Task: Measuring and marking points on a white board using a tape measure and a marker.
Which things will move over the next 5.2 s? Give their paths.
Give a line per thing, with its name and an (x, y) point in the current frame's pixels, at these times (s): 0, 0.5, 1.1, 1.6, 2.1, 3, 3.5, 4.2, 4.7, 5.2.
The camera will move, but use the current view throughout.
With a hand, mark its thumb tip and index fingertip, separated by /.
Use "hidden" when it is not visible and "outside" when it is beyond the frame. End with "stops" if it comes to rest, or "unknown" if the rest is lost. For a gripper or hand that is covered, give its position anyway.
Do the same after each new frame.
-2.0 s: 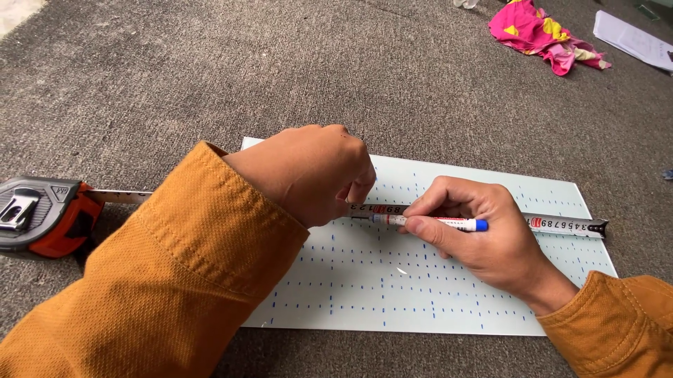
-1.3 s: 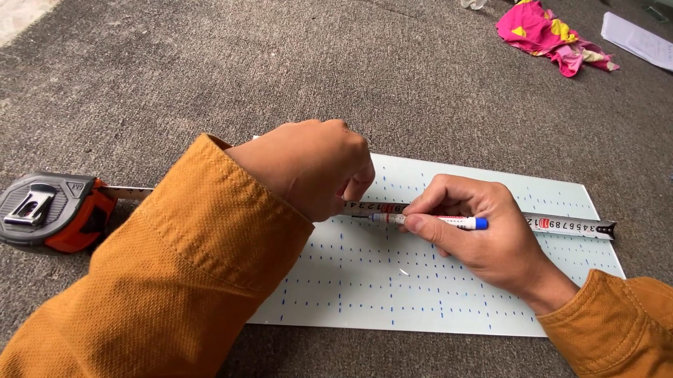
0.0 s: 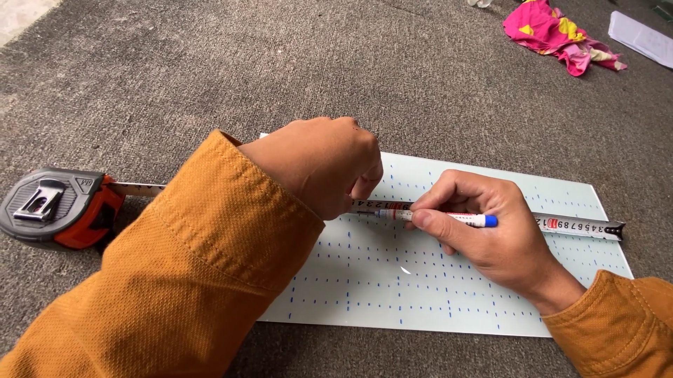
grey and orange tape measure: (60, 208) (59, 207) (59, 208) (59, 207) (89, 201) (101, 209) (97, 208) (94, 206) (96, 203) (360, 207)
white marker with blue end: (433, 217) (427, 220) (426, 221) (429, 217) (430, 216) (445, 216) (445, 219) (447, 223) stops
left hand: (336, 183)/(349, 205) (328, 187)/(350, 205) (325, 188)/(349, 203) (328, 184)/(348, 204) (312, 184)/(341, 199) (324, 181)/(330, 201) (320, 180)/(330, 201) (320, 196)/(335, 203) (315, 184)/(332, 204) (321, 199)/(314, 211)
right hand: (413, 217)/(417, 221) (409, 223)/(412, 224) (406, 224)/(410, 227) (410, 219)/(414, 222) (411, 213)/(416, 220) (429, 211)/(433, 220) (426, 213)/(432, 222) (430, 216)/(435, 227) stops

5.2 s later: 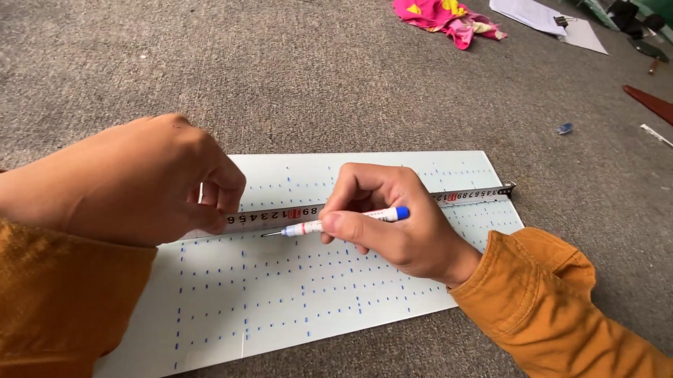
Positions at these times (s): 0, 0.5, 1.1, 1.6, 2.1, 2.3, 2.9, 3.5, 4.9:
grey and orange tape measure: (263, 217) (266, 214) outside outside outside outside outside outside outside
white marker with blue end: (342, 223) (342, 220) (324, 217) (315, 215) (314, 217) (315, 216) (313, 217) (313, 217) (308, 209)
left hand: (217, 218)/(209, 234) (219, 212)/(217, 224) (214, 219)/(224, 218) (220, 208)/(225, 213) (221, 207)/(223, 217) (217, 206)/(221, 215) (222, 210)/(224, 215) (220, 207)/(223, 215) (222, 212)/(232, 209)
right hand: (323, 221)/(334, 227) (324, 219)/(333, 226) (301, 217)/(310, 227) (289, 217)/(301, 225) (290, 218)/(299, 227) (291, 218)/(300, 227) (291, 222)/(297, 225) (291, 222)/(299, 225) (287, 212)/(296, 219)

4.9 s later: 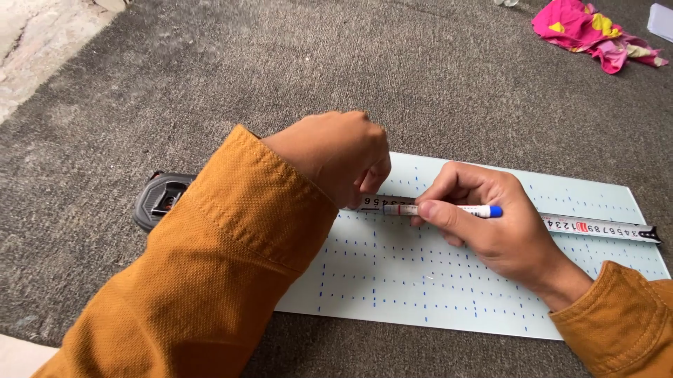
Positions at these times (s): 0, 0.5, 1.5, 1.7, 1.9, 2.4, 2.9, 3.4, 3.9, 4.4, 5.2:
grey and orange tape measure: (161, 201) (356, 200) stops
white marker with blue end: (439, 210) (437, 207) (419, 215) (419, 215) (421, 211) (412, 213) (411, 213) (409, 206) (400, 209) (401, 210) (422, 183)
left hand: (352, 198)/(362, 197) (315, 196)/(315, 202) (317, 193)/(310, 201) (313, 193)/(310, 201) (319, 197)/(309, 200) (313, 193)/(313, 201) (313, 192)/(312, 198) (314, 193)/(314, 201) (311, 191)/(312, 200) (309, 189)/(311, 201) (252, 205)/(242, 190)
right hand: (418, 208)/(424, 217) (419, 202)/(428, 215) (400, 215)/(404, 220) (400, 216)/(403, 220) (403, 208)/(407, 215) (392, 212)/(394, 216) (389, 216)/(392, 216) (389, 205)/(393, 211) (378, 209)/(384, 215) (379, 210)/(384, 216) (412, 175)/(417, 183)

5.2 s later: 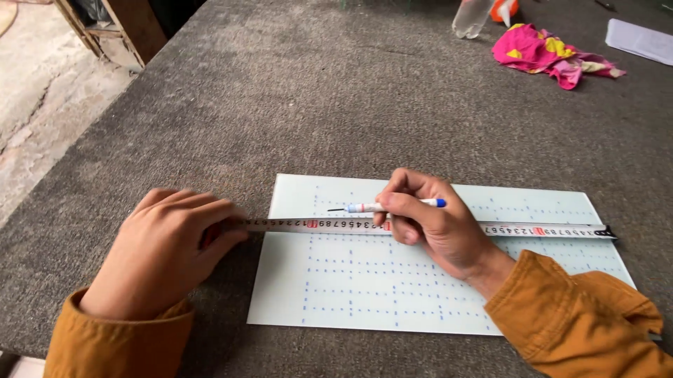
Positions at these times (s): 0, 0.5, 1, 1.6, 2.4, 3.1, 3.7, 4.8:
grey and orange tape measure: (336, 224) (352, 239) (354, 216) (350, 218) (348, 228) (349, 231) (348, 233) (348, 236)
white marker with blue end: (391, 206) (420, 207) (446, 189) (455, 186) (464, 235) (458, 242) (457, 243) (469, 244)
left hand: (249, 236)/(240, 223) (250, 234)/(254, 238) (249, 206)/(255, 210) (236, 211)/(243, 213) (237, 218)/(239, 223) (234, 217)/(236, 223) (233, 220)/(236, 223) (229, 222)/(230, 223)
right hand: (382, 200)/(387, 206) (411, 200)/(415, 208) (436, 182)/(442, 191) (445, 176)/(452, 188) (447, 234)/(449, 241) (442, 245)/(441, 246) (439, 246)/(439, 248) (451, 248)/(452, 250)

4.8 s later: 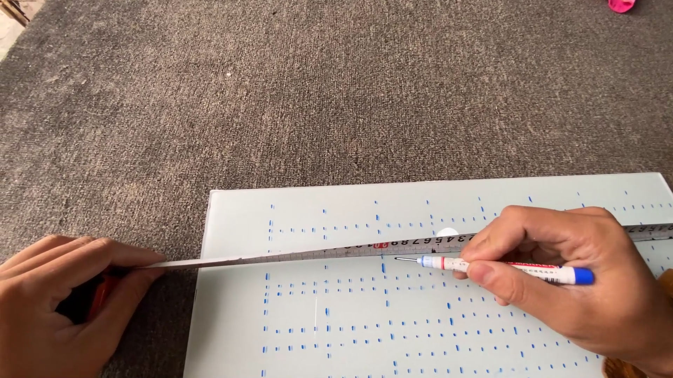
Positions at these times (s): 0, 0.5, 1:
white marker with blue end: (500, 269) (508, 274) (513, 276)
left hand: (159, 260)/(161, 261) (157, 266)/(158, 268) (149, 269)/(149, 265)
right hand: (474, 274)/(475, 276) (482, 275)/(485, 285) (486, 271)/(492, 282)

